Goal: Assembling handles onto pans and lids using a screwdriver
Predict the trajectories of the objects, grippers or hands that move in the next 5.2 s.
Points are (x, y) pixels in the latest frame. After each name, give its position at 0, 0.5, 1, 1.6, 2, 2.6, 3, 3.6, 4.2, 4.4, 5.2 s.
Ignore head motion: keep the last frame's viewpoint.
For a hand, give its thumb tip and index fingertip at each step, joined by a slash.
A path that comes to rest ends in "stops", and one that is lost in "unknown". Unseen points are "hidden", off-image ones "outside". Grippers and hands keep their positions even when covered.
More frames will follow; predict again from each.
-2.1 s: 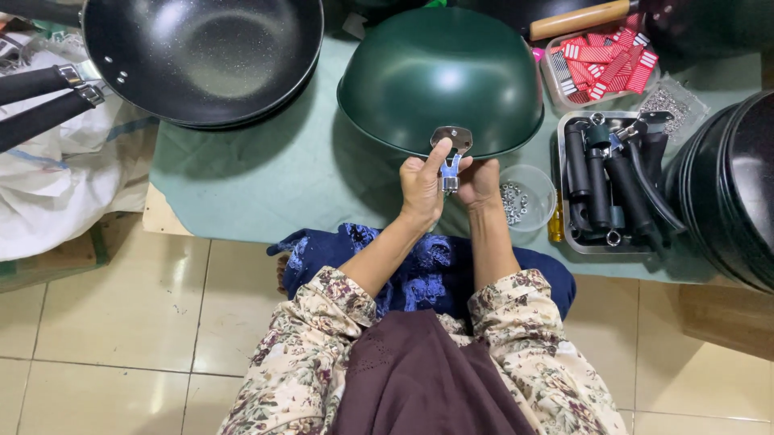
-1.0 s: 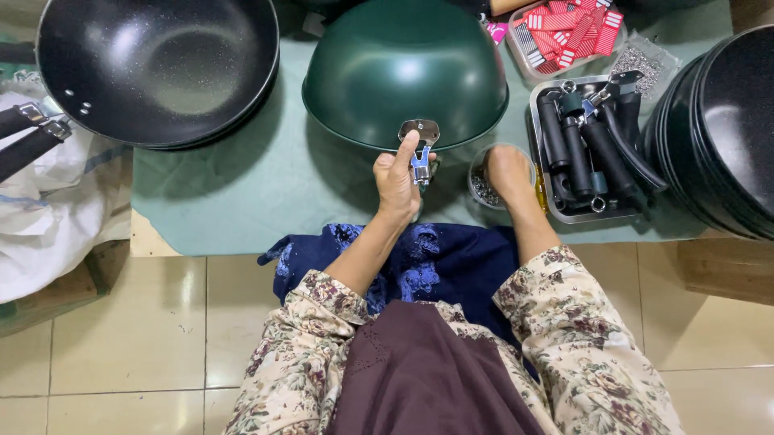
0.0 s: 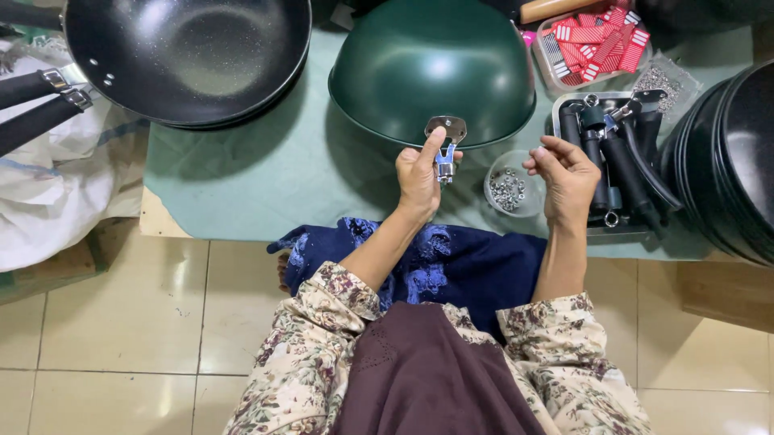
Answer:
small silver nut: (532, 153) hidden hidden hidden hidden hidden (451, 120) (451, 120) (455, 121) (458, 124) hidden
right hand: (537, 151)/(543, 139) (450, 117)/(445, 114) (449, 121)/(445, 117) (452, 122)/(455, 113) (456, 119)/(454, 110) (452, 120)/(454, 112) (450, 124)/(457, 105) (466, 114)/(456, 105) (495, 115)/(462, 110) (495, 122)/(465, 126) (478, 134)/(470, 131)

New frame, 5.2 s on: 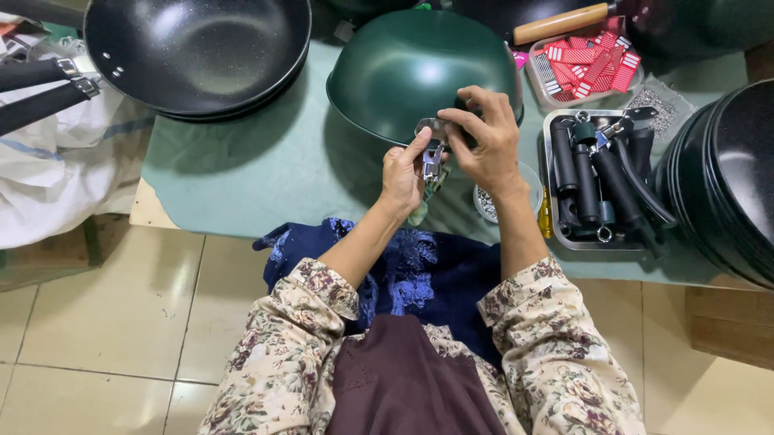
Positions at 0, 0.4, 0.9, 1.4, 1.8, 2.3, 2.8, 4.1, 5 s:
dark green wok: (423, 75) (425, 85) (424, 92) (423, 91) (420, 90) (418, 81) (415, 76) (420, 80) (425, 86)
right hand: (450, 118)/(441, 113) (440, 134)/(441, 132) (449, 143)/(448, 138) (445, 144)/(448, 141) (442, 140)/(445, 136) (440, 134)/(435, 128) (434, 126)/(427, 126) (435, 123)/(438, 124) (524, 173)/(512, 170)

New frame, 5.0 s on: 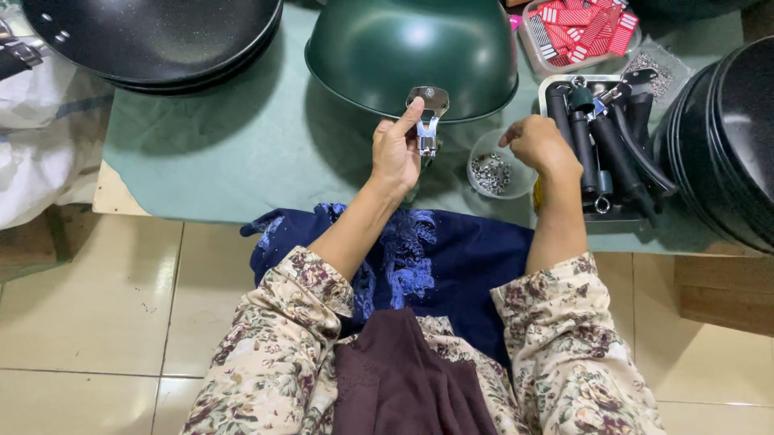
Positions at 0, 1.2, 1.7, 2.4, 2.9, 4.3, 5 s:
right hand: (516, 145)/(503, 143) (504, 143)/(500, 151) (506, 158)/(501, 153) (503, 146)/(501, 154) (499, 152)/(500, 151) (432, 111)/(442, 87) (431, 106)/(443, 83)

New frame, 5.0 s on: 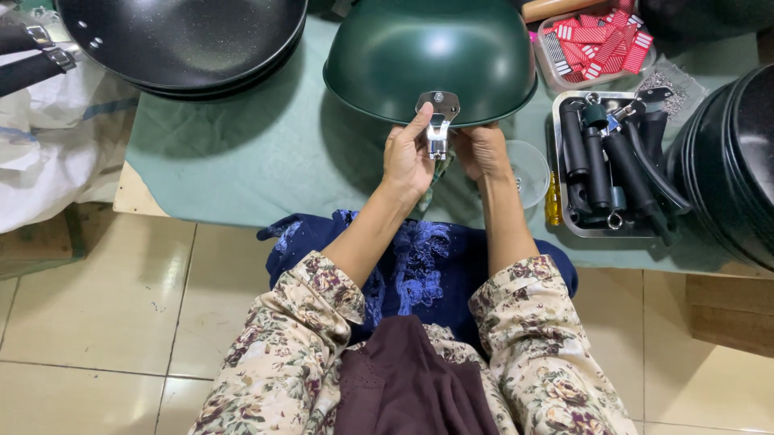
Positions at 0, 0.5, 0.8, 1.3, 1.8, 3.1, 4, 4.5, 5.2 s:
left hand: (431, 110)/(428, 107) (431, 110)/(426, 106) (433, 105)/(427, 101) (433, 107)/(428, 103) (434, 107)/(430, 106) (443, 107)/(440, 116) (442, 108)/(436, 115) (444, 107)/(437, 115) (439, 119)/(434, 127)
right hand: (446, 117)/(458, 96) (444, 118)/(459, 102) (448, 119)/(459, 100) (448, 122)/(458, 98) (458, 122)/(466, 98) (515, 161)/(510, 164) (510, 160)/(506, 168) (503, 166)/(508, 163) (480, 125)/(476, 110)

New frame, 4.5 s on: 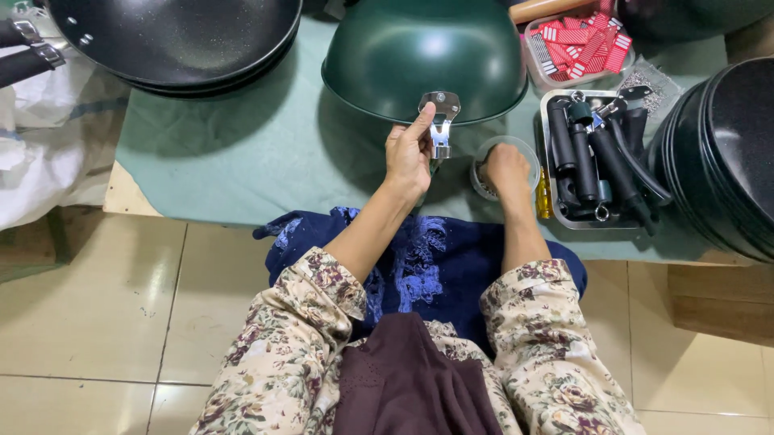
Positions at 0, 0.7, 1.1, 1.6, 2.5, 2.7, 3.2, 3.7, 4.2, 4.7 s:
small silver nut: hidden (465, 114) (449, 114) (450, 115) hidden hidden (451, 116) stops
right hand: (491, 165)/(496, 162) (470, 123)/(467, 108) (456, 118)/(453, 106) (454, 117)/(453, 105) (445, 117)/(458, 111) (445, 118)/(451, 103) (438, 117)/(455, 105) (437, 118)/(459, 102) (438, 118)/(459, 98) (446, 116)/(451, 98)

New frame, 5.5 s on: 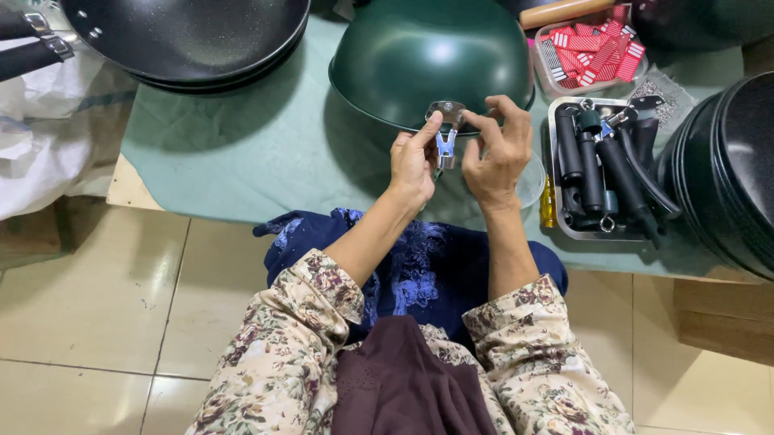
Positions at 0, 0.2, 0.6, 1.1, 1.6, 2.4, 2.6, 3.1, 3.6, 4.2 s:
right hand: (483, 128)/(463, 116) (496, 130)/(473, 120) (495, 131)/(466, 112) (471, 121)/(466, 108) (465, 119)/(468, 116) (530, 137)/(524, 132) (525, 161)/(516, 157) (517, 166)/(518, 166) (513, 159)/(510, 168) (471, 137)/(464, 139)

